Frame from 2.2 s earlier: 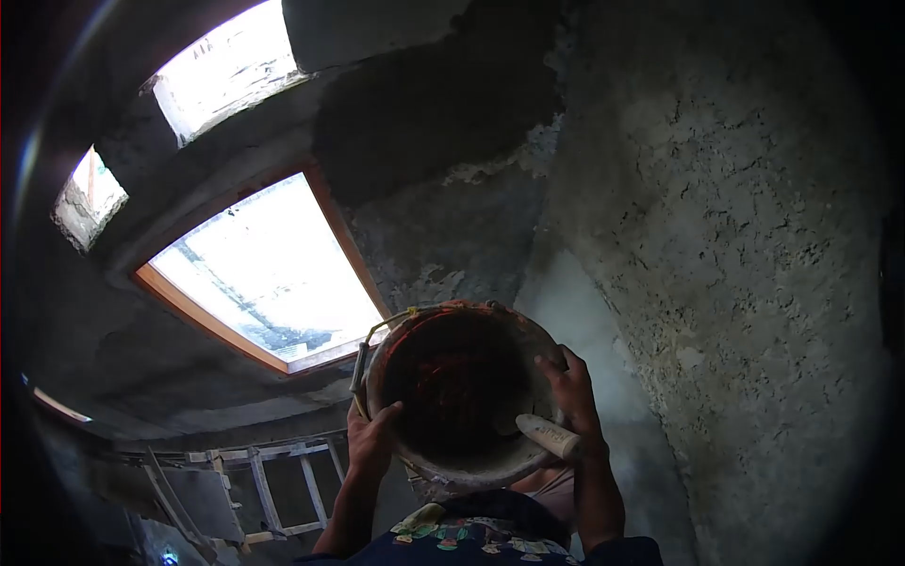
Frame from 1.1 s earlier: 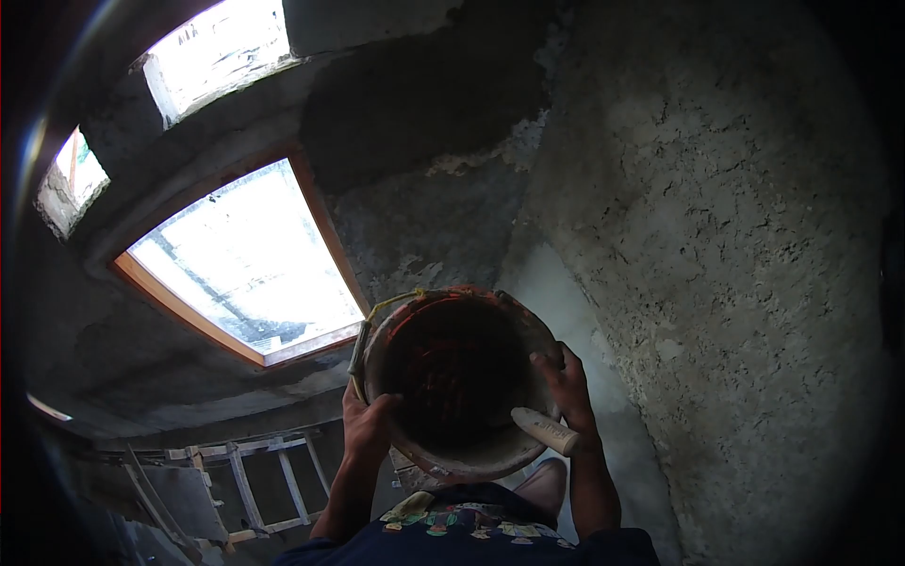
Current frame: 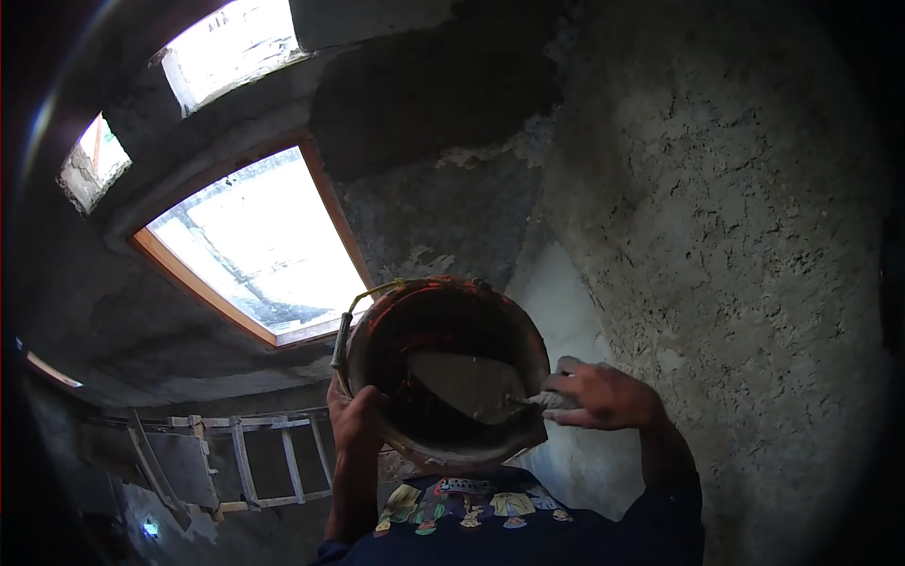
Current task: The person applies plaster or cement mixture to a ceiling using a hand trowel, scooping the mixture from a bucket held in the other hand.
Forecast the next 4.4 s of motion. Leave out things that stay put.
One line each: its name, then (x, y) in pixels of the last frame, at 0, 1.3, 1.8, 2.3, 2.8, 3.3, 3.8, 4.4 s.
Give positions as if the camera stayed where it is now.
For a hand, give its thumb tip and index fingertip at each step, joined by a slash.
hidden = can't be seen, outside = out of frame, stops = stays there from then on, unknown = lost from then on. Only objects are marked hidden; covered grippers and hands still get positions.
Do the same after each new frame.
cement-stained orange bucket: (447, 374) (383, 354) (405, 345) (433, 343) (448, 344) (453, 343) (385, 319) (409, 308)
wooden-handled metal trowel: (495, 392) (453, 110) (454, 130) (447, 129) (459, 138) stops
left hand: (380, 393)/(367, 352) (313, 392)/(290, 382) (337, 380)/(319, 356) (358, 363)/(348, 347) (386, 365)/(374, 343) (402, 364)/(382, 339) (399, 315)/(387, 306) (394, 286)/(388, 295)
right hand: (555, 418)/(553, 384) (433, 112)/(440, 121) (444, 137)/(454, 140) (434, 139)/(441, 144) (450, 148)/(462, 146) (457, 153)/(468, 157) (464, 153)/(475, 151) (459, 151)/(472, 141)

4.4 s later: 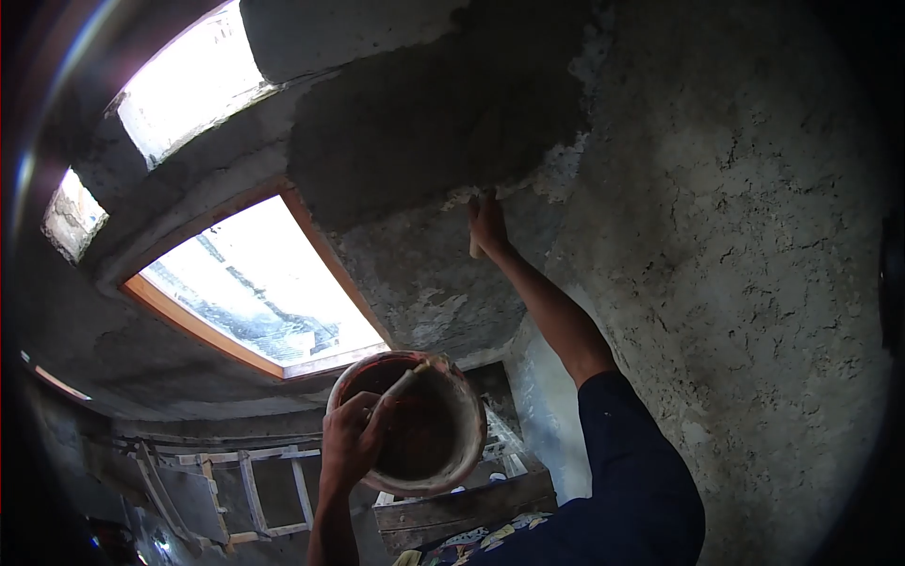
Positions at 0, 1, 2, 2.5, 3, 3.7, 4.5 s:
cement-stained orange bucket: (407, 423) (418, 427) (419, 433) (420, 435) (419, 440) (435, 430) (448, 426)
wooden-handled metal trowel: (477, 181) (498, 132) (469, 98) (484, 89) (450, 114) (556, 84) (567, 86)
left hand: (388, 402)/(383, 404) (409, 418)/(391, 433) (414, 428)/(397, 438) (416, 432)/(398, 444) (420, 433)/(402, 445) (429, 430)/(412, 440) (437, 427)/(418, 439)
right hand: (469, 197)/(484, 183) (485, 145)/(495, 144) (450, 107)/(467, 103) (471, 100)/(485, 98) (434, 131)/(447, 121) (548, 106)/(562, 96) (555, 108)/(564, 103)

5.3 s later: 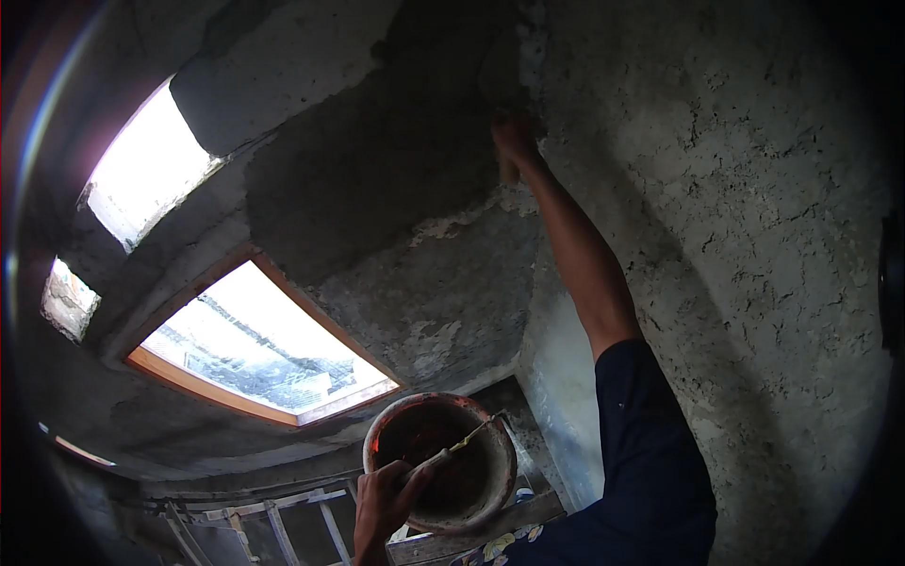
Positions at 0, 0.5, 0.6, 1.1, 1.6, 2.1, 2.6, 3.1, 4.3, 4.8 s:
cement-stained orange bucket: (440, 463) (438, 471) (437, 471) (437, 467) (433, 469) (435, 470) (432, 463) (437, 463) (412, 468) (406, 473)
wooden-handled metal trowel: (503, 102) (504, 139) (508, 116) (487, 177) (467, 165) (495, 200) (449, 204) (447, 242) (398, 209) (410, 230)
left hand: (428, 469)/(415, 479) (429, 472)/(416, 482) (430, 475)/(416, 484) (435, 474)/(421, 483) (431, 476)/(419, 486) (431, 480)/(417, 489) (426, 477)/(414, 487) (434, 476)/(419, 488) (421, 481)/(410, 490) (416, 485)/(405, 495)
right hand: (490, 112)/(499, 113) (492, 156)/(504, 151) (495, 134)/(504, 132) (480, 193)/(493, 189) (453, 181)/(463, 178) (490, 216)/(493, 218) (442, 212)/(446, 216) (442, 256)/(445, 262) (398, 235)/(407, 215) (409, 254)/(418, 238)

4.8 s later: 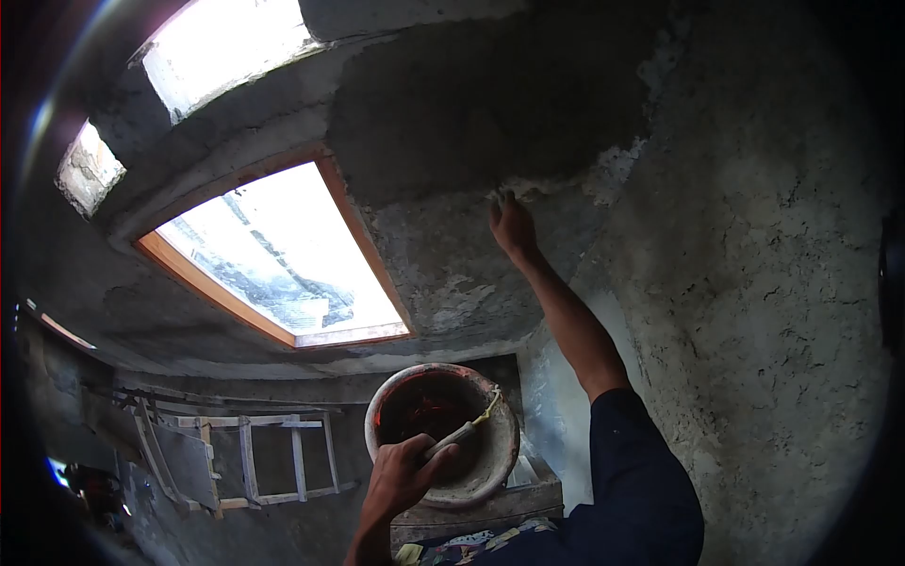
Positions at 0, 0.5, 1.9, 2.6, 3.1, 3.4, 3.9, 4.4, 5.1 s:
cement-stained orange bucket: (443, 434) (439, 439) (424, 487) (459, 530) (476, 563) outside (481, 518) (478, 537) (473, 510)
wooden-handled metal trowel: (496, 181) (492, 180) (569, 319) (596, 409) (552, 468) (544, 470) (538, 471) (535, 474) (527, 469)
left hand: (453, 451)/(433, 458) (453, 455)/(431, 463) (432, 481)/(418, 482) (465, 519)/(450, 521) (491, 561)/(476, 558) outside/(480, 565) outside outside (362, 486)/(351, 486)
right hand: (489, 205)/(502, 192) (484, 205)/(496, 192) (559, 344)/(571, 345) (604, 470)/(611, 452) (589, 502)/(607, 462) (573, 502)/(602, 443) (565, 498)/(596, 429) (568, 499)/(591, 429) (568, 505)/(593, 439)

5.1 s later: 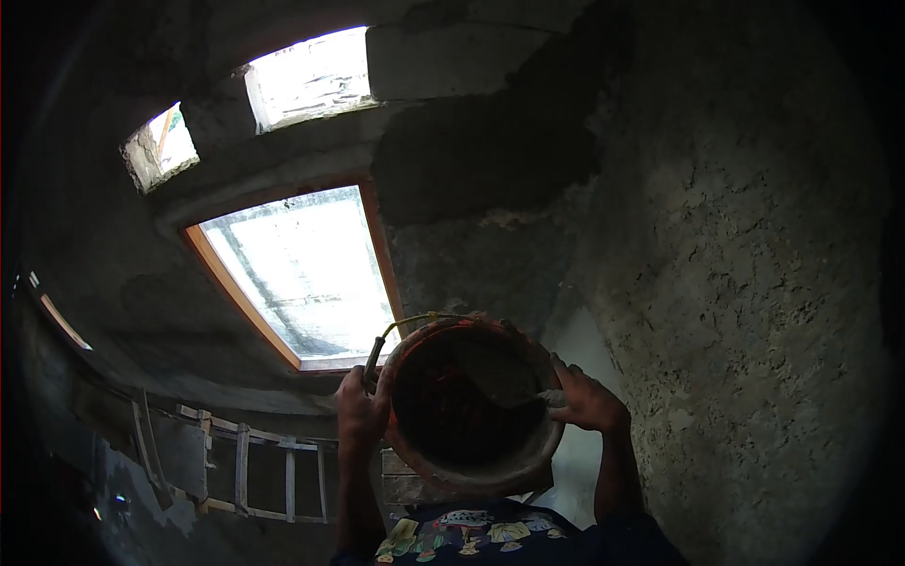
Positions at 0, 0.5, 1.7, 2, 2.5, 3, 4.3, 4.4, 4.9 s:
cement-stained orange bucket: (471, 405) (481, 401) (485, 401) (472, 398) (470, 392) (478, 387) (483, 377) stops
wooden-handled metal trowel: (512, 382) (520, 382) (527, 373) (573, 266) (536, 103) (512, 115) (508, 147) (509, 148) (524, 185)
left hand: (388, 369)/(376, 380) (403, 376)/(385, 386) (407, 378)/(385, 390) (391, 380)/(370, 393) (392, 377)/(373, 393) (401, 370)/(383, 382) (413, 356)/(392, 372) stops
right hand: (549, 416)/(559, 354) (559, 420)/(569, 359) (565, 405)/(576, 361) (593, 303)/(594, 311) (523, 104)/(527, 110) (498, 126)/(511, 123) (500, 158)/(506, 149) (500, 160)/(506, 152) (519, 200)/(525, 189)

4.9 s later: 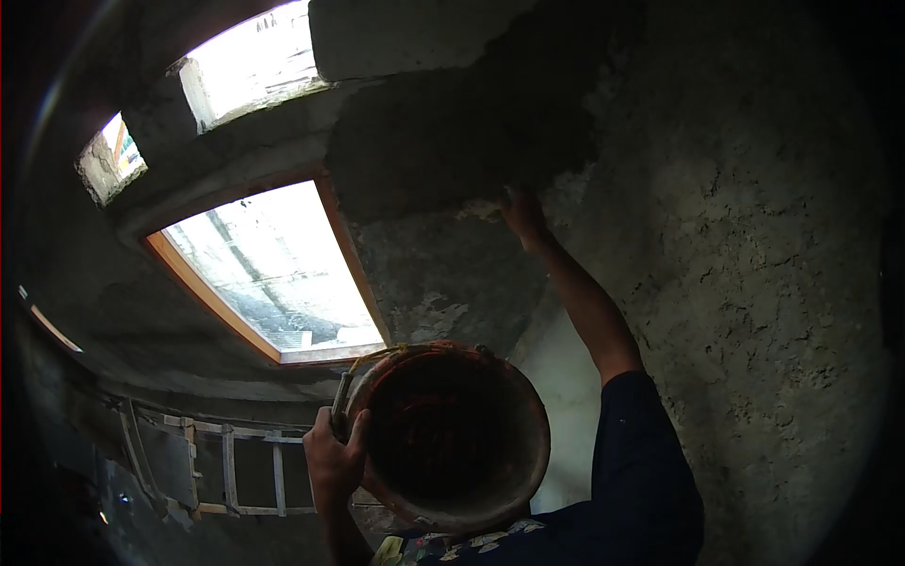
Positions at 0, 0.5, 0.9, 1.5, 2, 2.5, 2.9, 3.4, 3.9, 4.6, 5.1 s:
cement-stained orange bucket: (447, 436) (448, 432) (449, 426) (449, 428) (452, 431) (455, 432) (453, 430) (452, 433) (443, 446) (472, 476) (478, 477)
wooden-handled metal trowel: (508, 177) (529, 143) (511, 151) (504, 153) (540, 212) (555, 219) (533, 216) (517, 222) (520, 318) (542, 445) (532, 478)
left hand: (365, 414)/(345, 431) (367, 409)/(345, 426) (369, 404)/(346, 423) (368, 407)/(347, 426) (374, 407)/(350, 423) (377, 403)/(353, 421) (373, 404)/(350, 423) (373, 406)/(351, 421) (358, 420)/(353, 428) (418, 460)/(414, 439) (424, 456)/(404, 442)
right hand: (500, 195)/(509, 181) (522, 161)/(537, 151) (504, 170)/(511, 156) (495, 165)/(506, 156) (538, 224)/(550, 217) (550, 236)/(554, 238) (523, 229)/(533, 229) (515, 246)/(524, 246) (574, 366)/(586, 338) (568, 463)/(564, 442) (545, 501)/(553, 497)

